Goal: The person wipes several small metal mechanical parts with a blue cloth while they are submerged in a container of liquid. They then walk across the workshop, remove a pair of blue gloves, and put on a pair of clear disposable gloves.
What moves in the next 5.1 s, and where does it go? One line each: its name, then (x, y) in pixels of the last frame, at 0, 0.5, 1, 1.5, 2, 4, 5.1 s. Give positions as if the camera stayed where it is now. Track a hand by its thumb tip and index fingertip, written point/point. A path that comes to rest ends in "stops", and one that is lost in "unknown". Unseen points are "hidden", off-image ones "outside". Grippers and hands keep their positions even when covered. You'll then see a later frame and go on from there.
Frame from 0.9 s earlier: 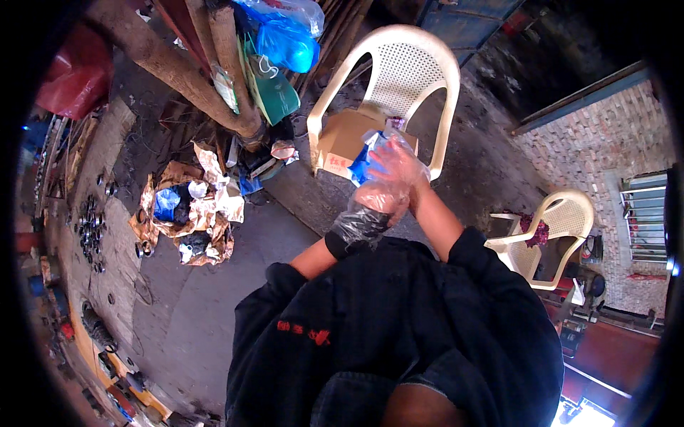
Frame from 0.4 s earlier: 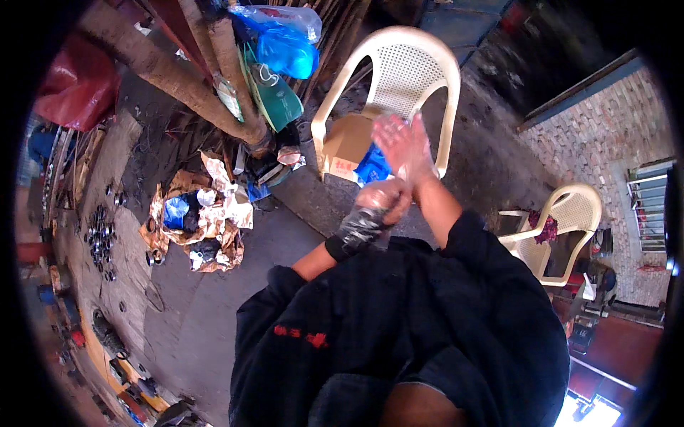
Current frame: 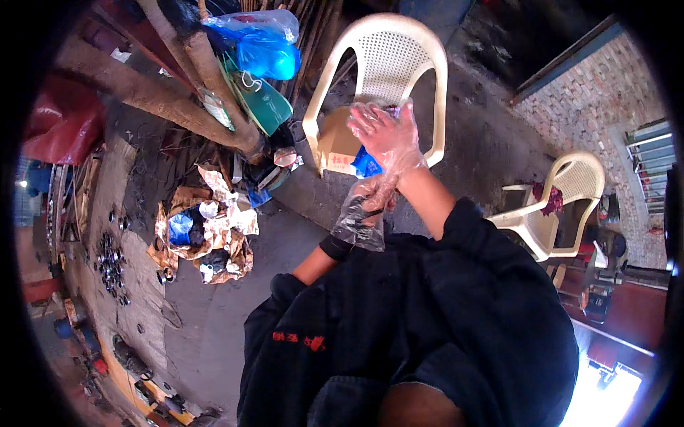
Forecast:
blue rubber glove: (367, 161) (367, 161) (367, 161) (375, 155) (378, 130) (325, 204) (315, 183)
left hand: (394, 180)/(398, 181) (407, 232)/(407, 234) (362, 210)/(357, 206) (363, 187)/(358, 179) (360, 158)/(355, 143) (334, 208)/(336, 200) (318, 155)/(321, 152)
right hand: (412, 105)/(369, 106) (421, 154)/(402, 157) (384, 191)/(385, 192) (377, 183)/(379, 187) (367, 147)/(373, 140) (342, 218)/(343, 210) (337, 215)/(341, 211)

